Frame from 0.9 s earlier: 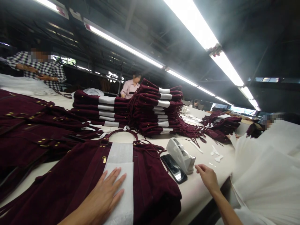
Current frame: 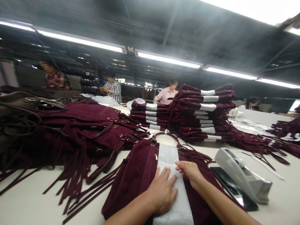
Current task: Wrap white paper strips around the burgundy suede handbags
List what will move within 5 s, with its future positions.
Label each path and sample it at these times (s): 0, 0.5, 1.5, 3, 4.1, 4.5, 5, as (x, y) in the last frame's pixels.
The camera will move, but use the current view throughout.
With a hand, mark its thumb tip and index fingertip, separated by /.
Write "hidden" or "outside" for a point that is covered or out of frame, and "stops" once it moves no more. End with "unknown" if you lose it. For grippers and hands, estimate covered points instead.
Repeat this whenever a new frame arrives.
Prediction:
piece of clear tape: hidden hidden hidden (256, 171) (242, 170) (169, 159) (162, 160)
right hand: (175, 163)/(176, 164) (175, 164)/(174, 164) (178, 174)/(183, 173) (255, 169)/(259, 172) (244, 175)/(243, 175) (171, 159)/(173, 162) (164, 161)/(167, 164)

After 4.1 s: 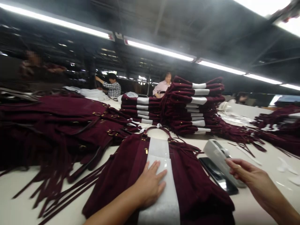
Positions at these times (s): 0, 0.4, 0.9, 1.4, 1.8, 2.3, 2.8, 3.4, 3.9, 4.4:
piece of clear tape: (225, 160) (157, 153) (150, 155) (150, 155) (151, 154) (152, 154) (151, 156) (151, 156) (151, 156) hidden
left hand: (165, 183)/(167, 171) (165, 186)/(166, 174) (165, 185)/(166, 172) (165, 185)/(166, 172) (166, 185)/(165, 173) (165, 185)/(165, 174) (165, 187)/(164, 173) (160, 183)/(161, 177) (154, 186)/(159, 177) (96, 194)/(97, 183)
right hand: (227, 165)/(225, 165) (159, 154)/(161, 157) (153, 156)/(155, 158) (151, 155)/(156, 159) (153, 156)/(153, 157) (154, 155)/(159, 155) (156, 160)/(151, 157) (160, 179)/(153, 170) (160, 217)/(154, 204) unknown

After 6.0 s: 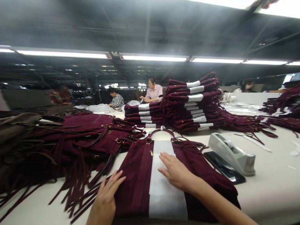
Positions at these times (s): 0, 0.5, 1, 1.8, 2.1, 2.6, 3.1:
left hand: (111, 192)/(125, 179) (147, 202)/(161, 189) (170, 215)/(183, 189) (166, 213)/(185, 188) (188, 214)/(199, 180) (190, 218)/(205, 187) (186, 216)/(204, 188)
right hand: (159, 171)/(158, 158) (173, 192)/(167, 194) (251, 220)/(252, 207) (232, 192)/(228, 189) (229, 186)/(226, 188) (252, 177)/(244, 184) (225, 174)/(224, 185)

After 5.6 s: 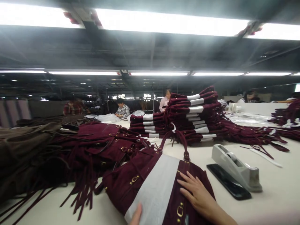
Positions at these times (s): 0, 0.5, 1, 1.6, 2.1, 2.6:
burgundy suede handbag with white paper band: (159, 187) (163, 196) (175, 190) stops
right hand: (180, 189)/(176, 180) (207, 192)/(203, 186) (215, 194)/(210, 184) (195, 204)/(191, 196) unknown

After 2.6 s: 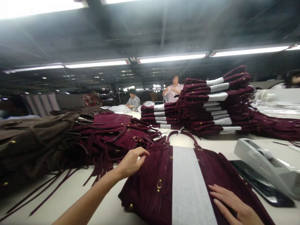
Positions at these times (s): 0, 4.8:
burgundy suede handbag with white paper band: (188, 182) (182, 181)
left hand: (143, 156)/(148, 155) (137, 169)/(133, 168)

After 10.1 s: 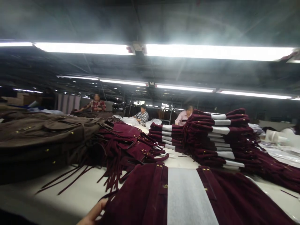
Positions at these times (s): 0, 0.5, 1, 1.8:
burgundy suede handbag with white paper band: hidden (181, 175) (169, 110) (168, 125)

